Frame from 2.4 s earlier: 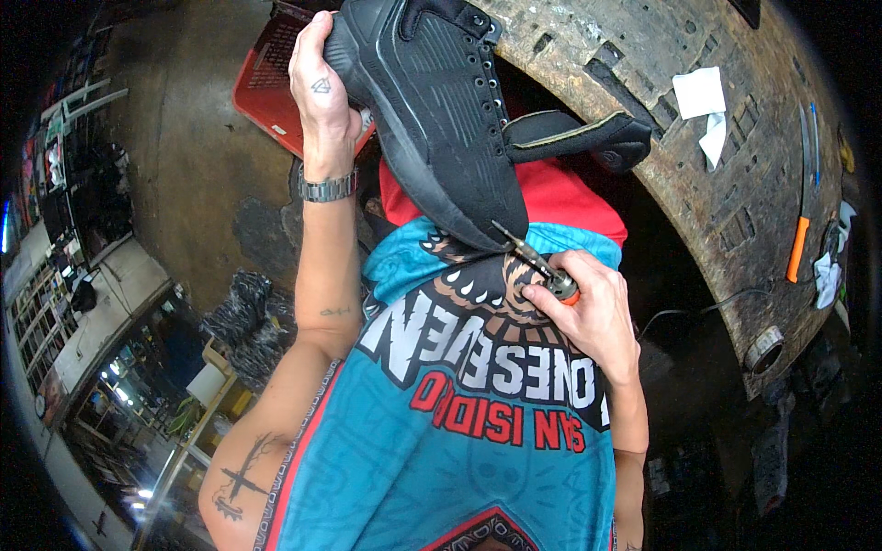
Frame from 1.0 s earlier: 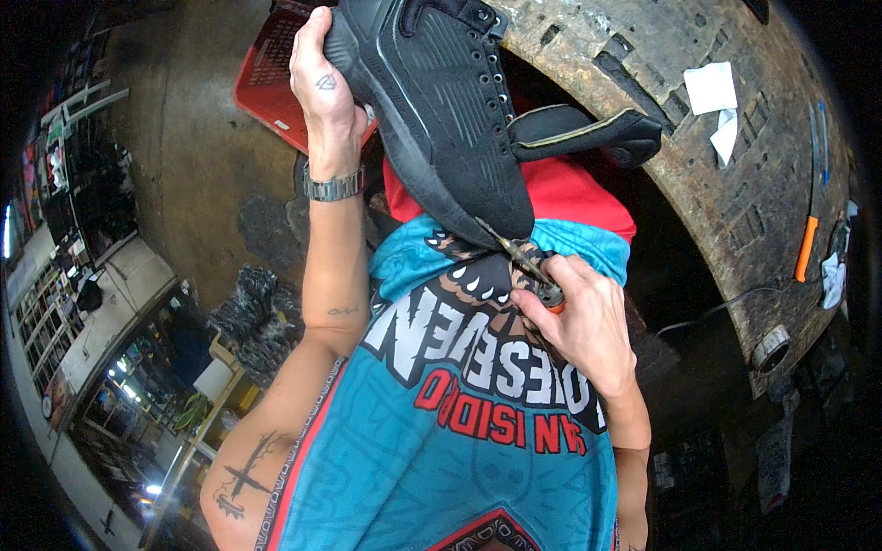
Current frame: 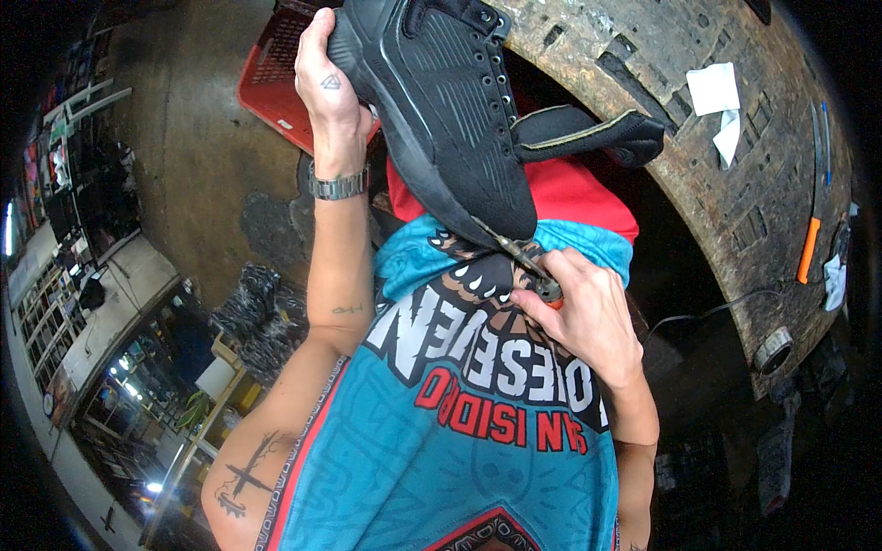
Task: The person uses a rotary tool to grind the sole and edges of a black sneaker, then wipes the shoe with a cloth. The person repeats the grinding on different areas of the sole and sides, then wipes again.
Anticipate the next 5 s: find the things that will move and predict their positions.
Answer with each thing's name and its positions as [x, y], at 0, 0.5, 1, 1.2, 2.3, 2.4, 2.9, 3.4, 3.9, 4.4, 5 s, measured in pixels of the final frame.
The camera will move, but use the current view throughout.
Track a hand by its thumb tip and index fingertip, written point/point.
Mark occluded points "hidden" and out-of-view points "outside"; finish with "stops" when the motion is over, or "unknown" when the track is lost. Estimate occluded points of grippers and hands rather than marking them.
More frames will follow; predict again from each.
black sneaker: [442, 107] [442, 109] [442, 109] [443, 108] [443, 111] [442, 111] [448, 107] [457, 92] [472, 84] [478, 71] [491, 76]
orange rotary tool: [547, 289] [553, 293] [554, 276] [553, 283] [573, 298] [570, 296] [558, 284] [564, 288] [583, 280] [607, 269] [641, 250]
left hand: [307, 23]/[330, 8] [306, 23]/[330, 8] [306, 24]/[330, 7] [313, 22]/[338, 6] [314, 20]/[345, 4] [313, 19]/[343, 5] [309, 23]/[337, 8] [329, 16]/[347, 5] [374, 0]/outside outside outside
right hand: [520, 299]/[548, 275] [521, 307]/[553, 280] [516, 288]/[546, 261] [518, 299]/[547, 271] [541, 320]/[573, 287] [540, 315]/[569, 284] [526, 302]/[556, 272] [529, 307]/[559, 278] [543, 297]/[568, 263] [567, 284]/[589, 252] [597, 268]/[627, 228]

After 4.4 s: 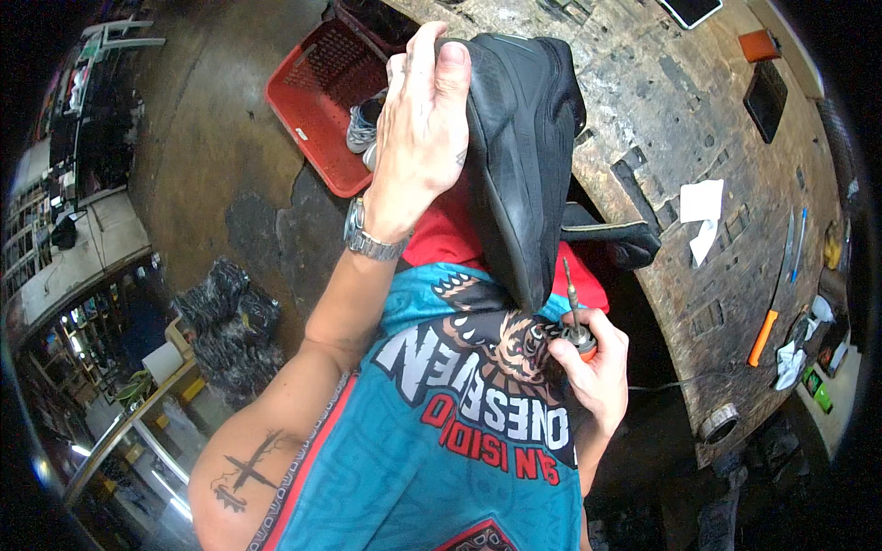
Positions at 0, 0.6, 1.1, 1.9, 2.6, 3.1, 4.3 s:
black sneaker: [524, 158] [533, 166] [543, 187] [540, 191] [541, 193] [540, 195] [556, 191]
orange rotary tool: [580, 337] [614, 326] [686, 258] [676, 266] [673, 275] [666, 286] [603, 330]
left hand: [465, 52]/[437, 26] [544, 89]/[473, 32] [595, 115]/[512, 18] [601, 127]/[519, 25] [603, 128]/[519, 21] [602, 130]/[521, 27] [601, 131]/[522, 33]
right hand: [545, 345]/[567, 321] [576, 335]/[605, 307] [671, 258]/[688, 247] [666, 270]/[679, 256] [663, 277]/[678, 265] [663, 288]/[672, 278] [595, 326]/[612, 326]

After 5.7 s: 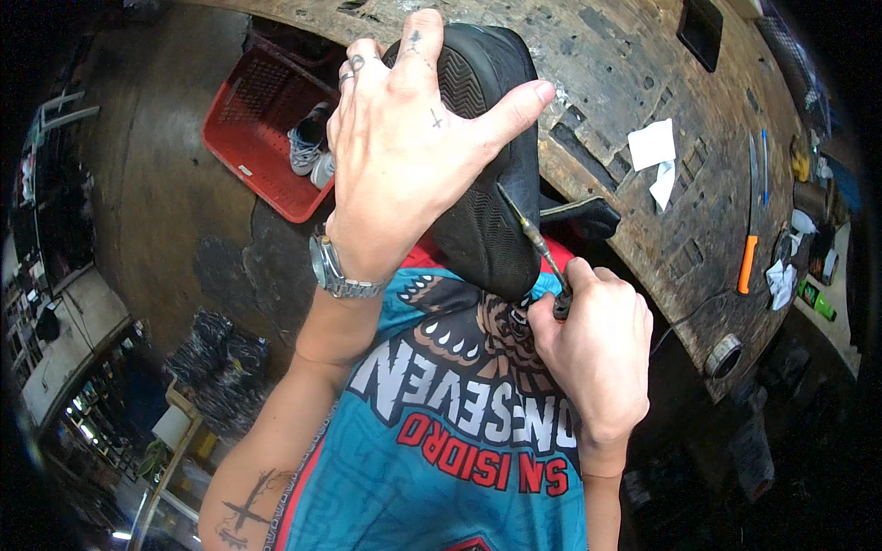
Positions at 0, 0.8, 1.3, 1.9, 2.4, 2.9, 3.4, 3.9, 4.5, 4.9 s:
black sneaker: [493, 172] [506, 179] [507, 181] [492, 168] [485, 164] [491, 167] [484, 159] [472, 154] [472, 162] [474, 155]
orange rotary tool: [562, 303] [570, 316] [572, 310] [577, 322] [566, 333] [566, 322] [590, 327] [683, 292] [712, 208] [712, 192]
left hand: [536, 101]/[421, 22] [565, 132]/[458, 29] [561, 124]/[458, 33] [509, 114]/[427, 43] [492, 119]/[408, 52] [494, 119]/[416, 48] [469, 111]/[428, 32] [426, 94]/[394, 38] [438, 199]/[388, 67] [439, 177]/[388, 73]
right hand: [552, 298]/[572, 294] [559, 312]/[579, 305] [565, 308]/[584, 302] [569, 325]/[585, 314] [558, 334]/[575, 327] [558, 317]/[573, 307] [577, 337]/[589, 303] [721, 278]/[704, 233] [693, 218]/[739, 184] [691, 204]/[730, 180]

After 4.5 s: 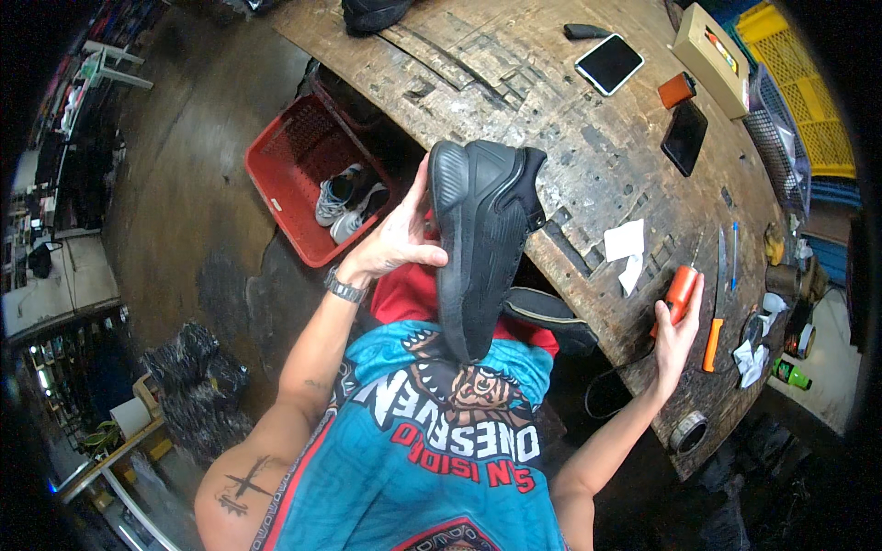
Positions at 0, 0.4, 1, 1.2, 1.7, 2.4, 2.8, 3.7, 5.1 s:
black sneaker: [480, 241] [482, 236] [414, 236] [408, 242] [392, 241] [535, 287] [529, 272] [476, 293] [569, 301]
left hand: [450, 264]/[431, 154] [455, 247]/[430, 159] [401, 208]/[472, 209] [396, 218]/[466, 220] [394, 231]/[456, 236] [509, 250]/[528, 218] [500, 239]/[513, 196] [433, 288]/[439, 279] [493, 326]/[474, 282]
right hand: [661, 304]/[703, 272] [658, 292]/[695, 269] [577, 327]/[570, 251] [445, 388]/[477, 262] [410, 392]/[461, 276] [539, 300]/[508, 281] [557, 284]/[524, 259] [499, 312]/[480, 306] [526, 466]/[525, 461]

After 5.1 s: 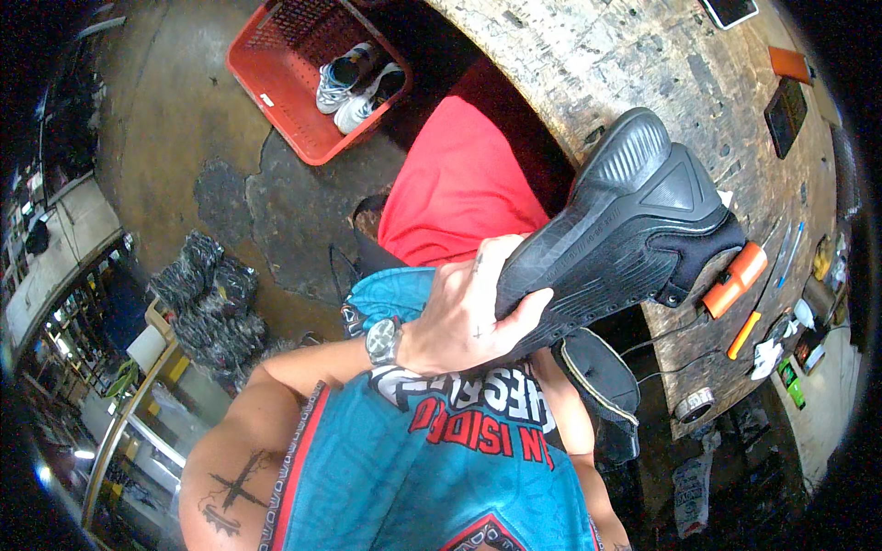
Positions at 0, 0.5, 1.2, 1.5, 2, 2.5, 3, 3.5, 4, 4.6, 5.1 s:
black sneaker: [617, 241] [620, 240] [622, 239] [621, 238] [593, 223] [599, 188] [653, 153] [641, 172] [576, 157] [497, 119] [469, 88]
left hand: [541, 295]/[525, 236] [543, 298]/[525, 235] [543, 296]/[527, 236] [542, 295]/[526, 236] [505, 238]/[505, 215] [511, 108]/[564, 96] [467, 344]/[458, 72] [495, 334]/[477, 167] [415, 309]/[351, 204] [353, 239]/[308, 138] [283, 153]/[299, 110]
right hand: [536, 396]/[536, 388] [527, 401]/[525, 395] [527, 407]/[523, 404] [528, 407]/[525, 396] [546, 352]/[541, 326] [607, 308]/[614, 190] [594, 337]/[620, 158] [516, 299]/[562, 167] [450, 274]/[520, 165] [428, 236]/[495, 149] [443, 215]/[474, 152]

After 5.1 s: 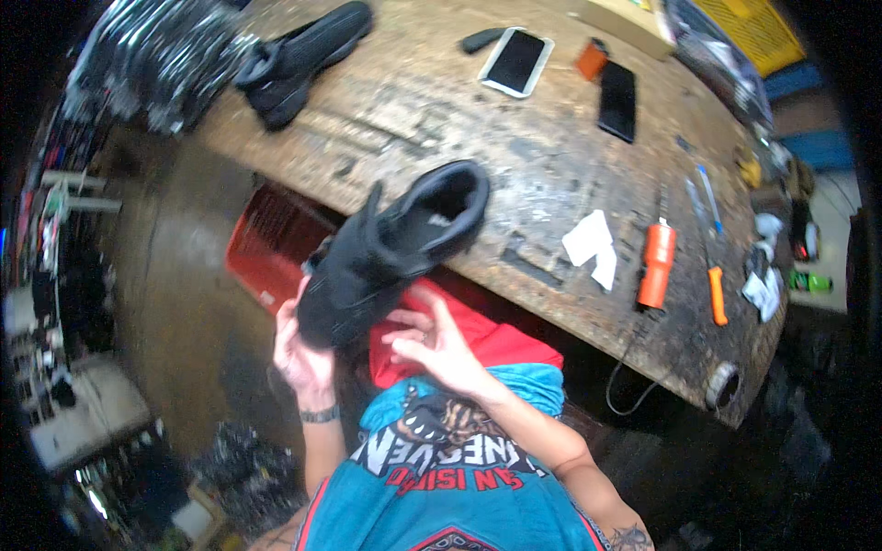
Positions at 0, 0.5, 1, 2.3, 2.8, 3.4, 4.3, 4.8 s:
black sneaker: [386, 255] [363, 220] [371, 228] [480, 345] [488, 364] [486, 378] [502, 361] [448, 304]
left hand: [288, 324]/[291, 296] [240, 266]/[255, 244] [225, 264]/[242, 225] [483, 280]/[499, 252] [516, 321]/[518, 270] [527, 328]/[527, 278] [521, 255]/[536, 251] [503, 210]/[502, 198]
right hand: [394, 340]/[406, 295] outside/[608, 536] outside/[625, 539] [527, 277]/[511, 229] [541, 302]/[518, 255] [534, 305]/[528, 263] [555, 268]/[538, 240] [599, 233]/[606, 225]

